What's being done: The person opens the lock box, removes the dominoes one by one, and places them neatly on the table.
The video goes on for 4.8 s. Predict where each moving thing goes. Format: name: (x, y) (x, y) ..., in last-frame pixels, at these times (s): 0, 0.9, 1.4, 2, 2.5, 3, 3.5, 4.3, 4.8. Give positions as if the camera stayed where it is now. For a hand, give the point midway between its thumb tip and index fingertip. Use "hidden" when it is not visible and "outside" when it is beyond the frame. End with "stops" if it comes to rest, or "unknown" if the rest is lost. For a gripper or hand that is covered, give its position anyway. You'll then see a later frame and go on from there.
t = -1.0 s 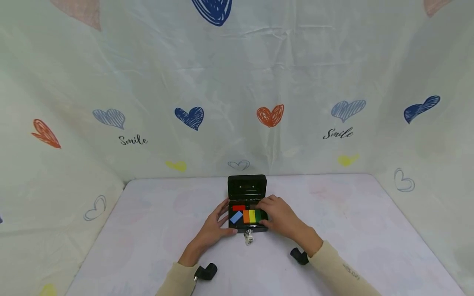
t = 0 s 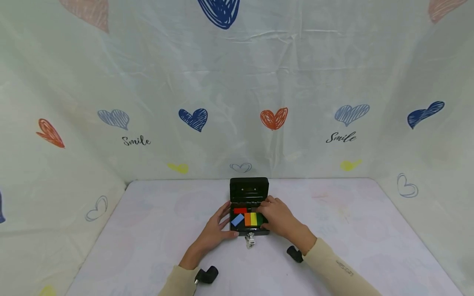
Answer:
green domino: (260, 219) (260, 218) (260, 219) (259, 217) (258, 217) (258, 217) (257, 216) (262, 213) (274, 210)
right hand: (257, 223) (255, 223) (255, 223) (255, 223) (255, 221) (256, 220) (251, 218) (258, 216) (270, 212)

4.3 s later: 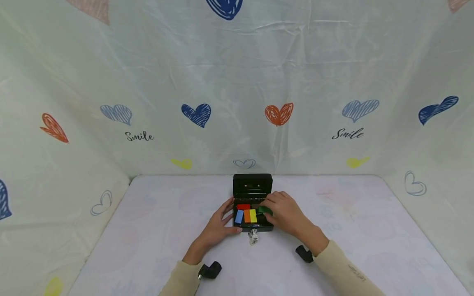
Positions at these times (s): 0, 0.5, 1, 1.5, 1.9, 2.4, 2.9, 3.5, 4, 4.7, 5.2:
green domino: (266, 210) (278, 207) (292, 204) (303, 200) (306, 197) stops
right hand: (261, 213) (273, 209) (288, 206) (300, 203) (304, 200) (307, 198) (306, 197) (304, 196) (304, 197) (300, 195) (281, 205)

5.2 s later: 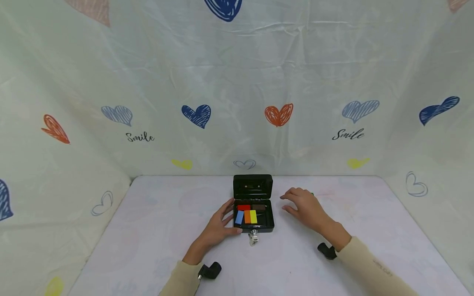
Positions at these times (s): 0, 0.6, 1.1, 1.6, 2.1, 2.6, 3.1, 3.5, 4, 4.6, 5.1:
right hand: (281, 206) (263, 215) (254, 217) (251, 218) (250, 218) (249, 220) (250, 219) (251, 219) (251, 220) (251, 218) (252, 215)

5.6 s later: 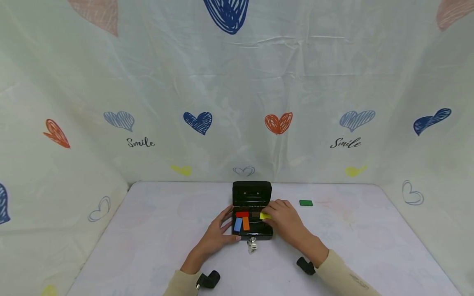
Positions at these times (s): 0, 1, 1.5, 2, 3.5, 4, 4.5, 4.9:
yellow domino: (265, 216) (306, 210) stops
right hand: (261, 220) (304, 215) (307, 214) (305, 212) (292, 213) (270, 219) (257, 220) (255, 220)

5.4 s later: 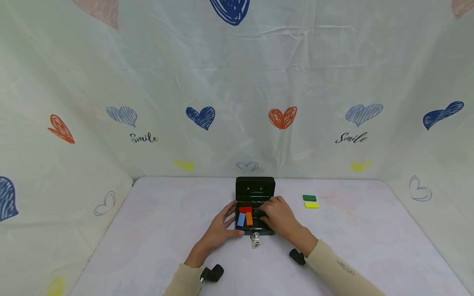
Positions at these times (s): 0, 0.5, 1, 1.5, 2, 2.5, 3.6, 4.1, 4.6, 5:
brown domino: (261, 213) (259, 213) (259, 214) (259, 213) (271, 211) (294, 211) (315, 211) stops
right hand: (258, 218) (256, 218) (255, 220) (255, 218) (267, 214) (291, 215) (313, 214) stops

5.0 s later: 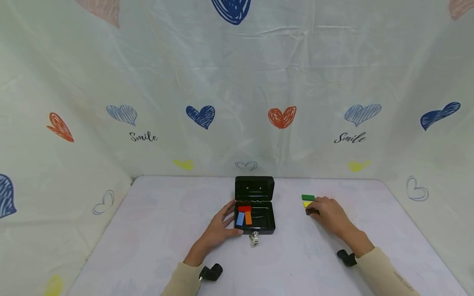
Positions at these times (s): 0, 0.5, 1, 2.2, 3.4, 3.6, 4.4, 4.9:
right hand: (309, 215) (302, 215) (284, 216) (249, 220) stops

